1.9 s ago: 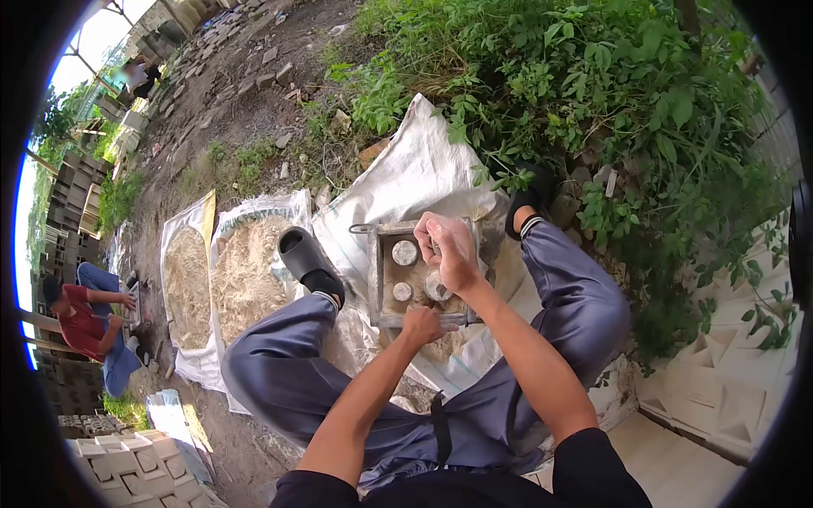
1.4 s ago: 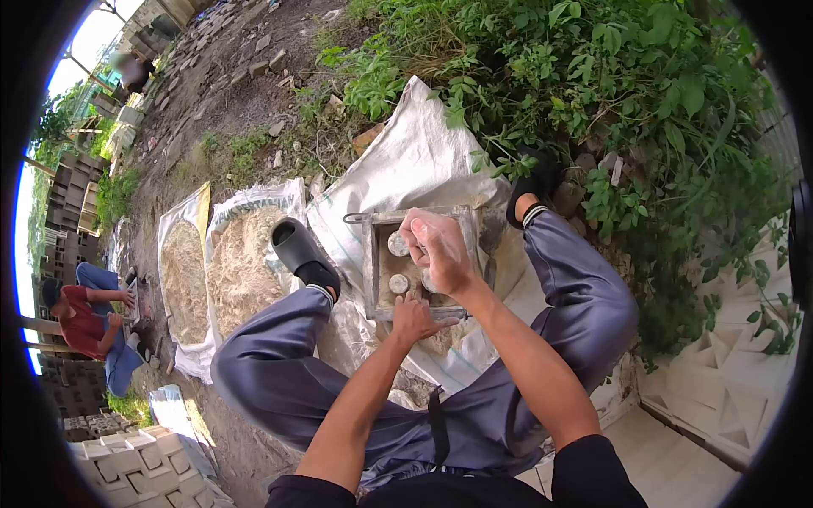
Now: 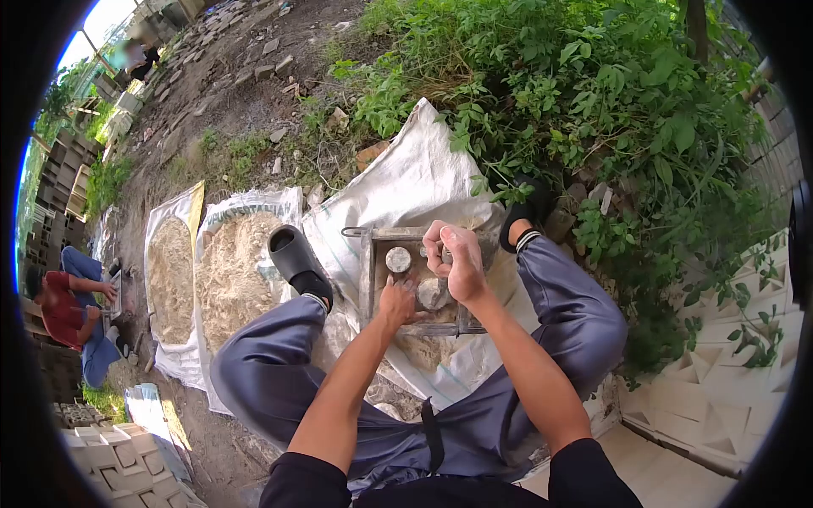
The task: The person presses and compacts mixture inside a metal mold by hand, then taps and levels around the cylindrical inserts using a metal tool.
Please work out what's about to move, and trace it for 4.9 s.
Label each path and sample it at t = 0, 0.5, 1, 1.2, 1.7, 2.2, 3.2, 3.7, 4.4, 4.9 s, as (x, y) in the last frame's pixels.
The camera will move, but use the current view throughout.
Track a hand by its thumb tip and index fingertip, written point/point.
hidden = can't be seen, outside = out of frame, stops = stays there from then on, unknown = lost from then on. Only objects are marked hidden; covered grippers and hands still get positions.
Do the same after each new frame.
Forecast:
metal tamper with block head: (447, 260) (469, 278) (456, 278) (459, 277) (454, 298) (452, 331) (458, 329) (460, 326) stops
left hand: (429, 320)/(417, 276) (442, 343)/(413, 318) (438, 333)/(410, 320) (442, 330)/(414, 318) (449, 332)/(427, 316) (428, 336)/(419, 318) (426, 341)/(417, 323) (423, 341)/(428, 324) (435, 341)/(426, 319) (431, 343)/(430, 322)
right hand: (447, 228)/(436, 255) (467, 251)/(474, 281) (450, 259)/(463, 285) (462, 258)/(472, 282) (447, 278)/(466, 298) (450, 312)/(465, 333) (470, 324)/(478, 338) (458, 314)/(469, 330) (457, 312)/(471, 330) (455, 319)/(465, 332)

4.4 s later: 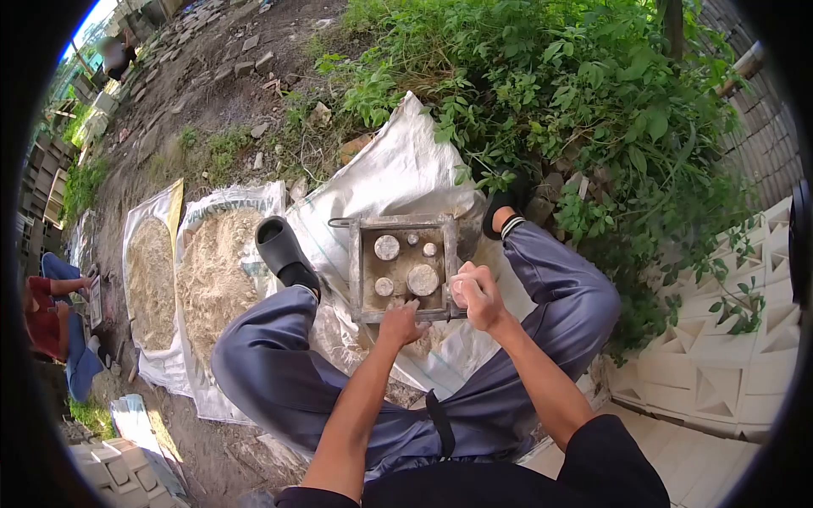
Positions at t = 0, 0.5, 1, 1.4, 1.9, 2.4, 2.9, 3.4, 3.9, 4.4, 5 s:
metal tamper with block head: (461, 295) (455, 298) (459, 300) (457, 301) (454, 297) (458, 301) (462, 296) (457, 291) (460, 289) (449, 294) (503, 309)
left hand: (427, 326)/(416, 305) (423, 328)/(420, 308) (382, 319)/(381, 320) (391, 317)/(390, 316) (388, 317)/(388, 319) (389, 319)/(388, 317) (438, 323)/(425, 308) (420, 324)/(413, 300) (438, 320)/(426, 300) (411, 319)/(407, 306) (416, 309)/(408, 296)
right hand: (458, 285)/(471, 303) (455, 294)/(465, 307) (463, 296)/(468, 311) (460, 297)/(468, 312) (463, 293)/(467, 309) (463, 289)/(468, 308) (466, 286)/(477, 301) (457, 278)/(465, 298) (466, 273)/(474, 296) (446, 287)/(453, 302) (495, 248)/(493, 261)

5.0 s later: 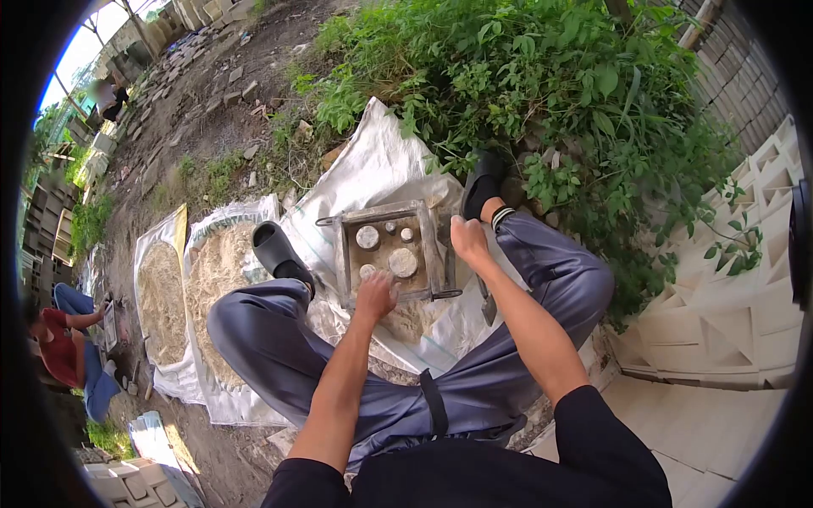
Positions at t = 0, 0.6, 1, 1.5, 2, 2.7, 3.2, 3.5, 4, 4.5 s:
left hand: (398, 289)/(390, 279) (348, 250)/(347, 256) (349, 263)/(351, 267) (346, 262)/(349, 267) (346, 263)/(347, 267) (348, 258)/(343, 261) (350, 258)/(343, 261) (347, 255)/(344, 259) (352, 295)/(354, 291) (342, 294)/(349, 293)
right hand: (458, 219)/(462, 234) (431, 230)/(434, 229) (419, 251)/(428, 235) (415, 240)/(423, 224) (431, 214)/(433, 214) (406, 302)/(423, 284) (382, 313)/(401, 296) (391, 326)/(389, 309) (440, 278)/(439, 273) (437, 276)/(441, 277)

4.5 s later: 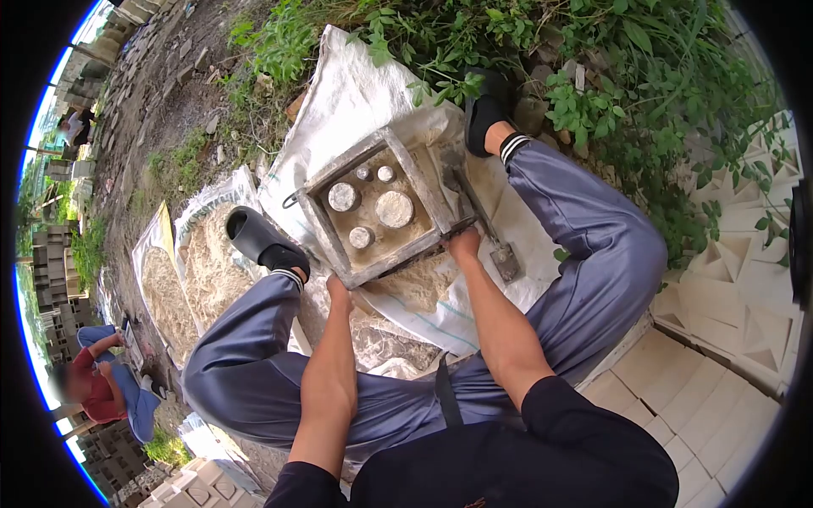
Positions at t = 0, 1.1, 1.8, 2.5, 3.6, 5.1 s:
left hand: (339, 266)/(347, 262) (337, 244)/(341, 249) (322, 226)/(338, 227) (306, 223)/(322, 219) (388, 287)/(390, 282) (365, 260)/(381, 251)
right hand: (447, 229)/(451, 228) (405, 199)/(414, 190) (420, 180)/(427, 185) (442, 217)/(446, 220) (429, 262)/(426, 260) (453, 241)/(437, 233)

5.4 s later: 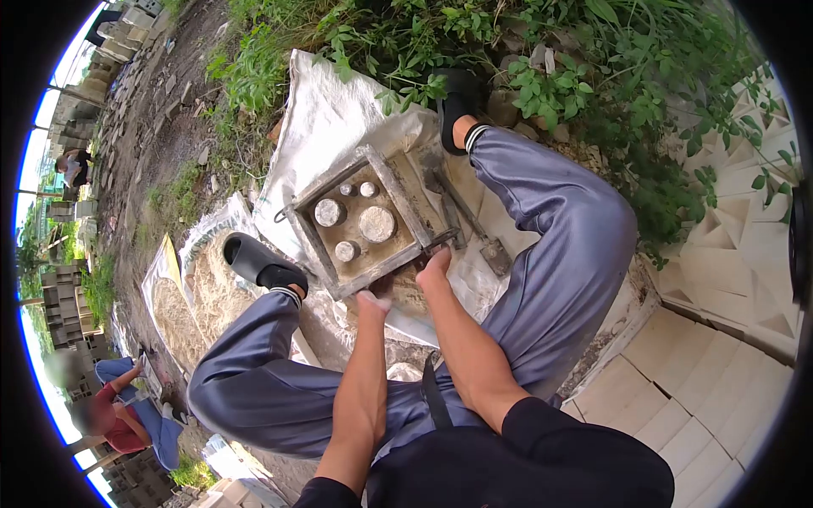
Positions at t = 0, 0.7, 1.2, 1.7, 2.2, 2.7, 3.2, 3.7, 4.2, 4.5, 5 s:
metal tamper with block head: (474, 225) (474, 225) (468, 219) (471, 212) (477, 205) (380, 197) (389, 213) (400, 224) (405, 228) (406, 229) (377, 225)
left hand: (354, 273)/(371, 262) (406, 261)/(417, 259) (415, 242)/(399, 241) (410, 261)/(397, 247) (421, 261)/(405, 247) (394, 273)/(381, 263) stops
right hand: (443, 240)/(428, 229) (472, 215)/(475, 214) (449, 217)/(456, 209) (455, 213)/(468, 196) (461, 184)/(473, 197) (350, 173)/(377, 207) (362, 195)/(379, 225) (371, 206)/(383, 232) (374, 205)/(389, 231) (372, 214)/(388, 237) (349, 215)/(364, 227)

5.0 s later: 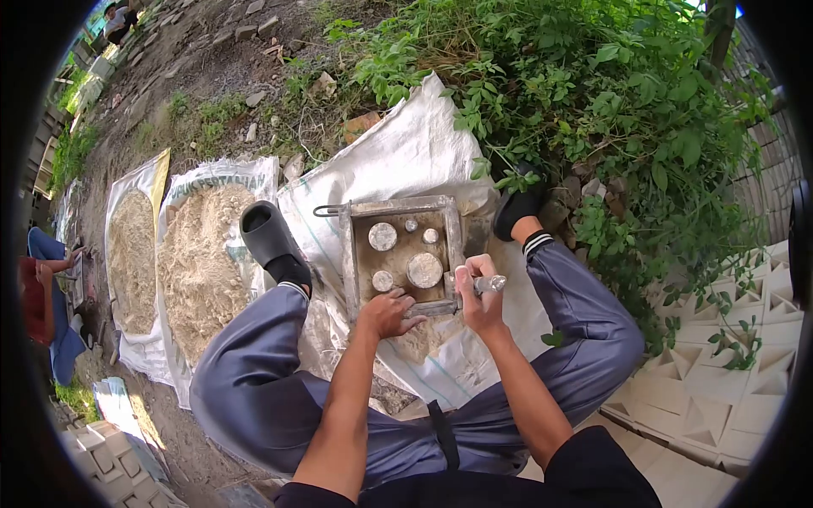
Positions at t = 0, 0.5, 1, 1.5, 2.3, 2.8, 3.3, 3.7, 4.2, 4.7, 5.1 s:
metal tamper with block head: (478, 286) (478, 291) (489, 287) (487, 304) (494, 300) (480, 305) (482, 309) (485, 298) (493, 297) (485, 299) (496, 302)
right hand: (462, 267)/(464, 282) (472, 264)/(468, 285) (487, 255)/(483, 282) (489, 272)/(478, 295) (513, 265)/(493, 287) (481, 272)/(469, 294) (487, 278)/(473, 300) (494, 265)/(480, 292) (506, 260)/(490, 287) (494, 264)/(479, 289) (510, 266)/(491, 292)

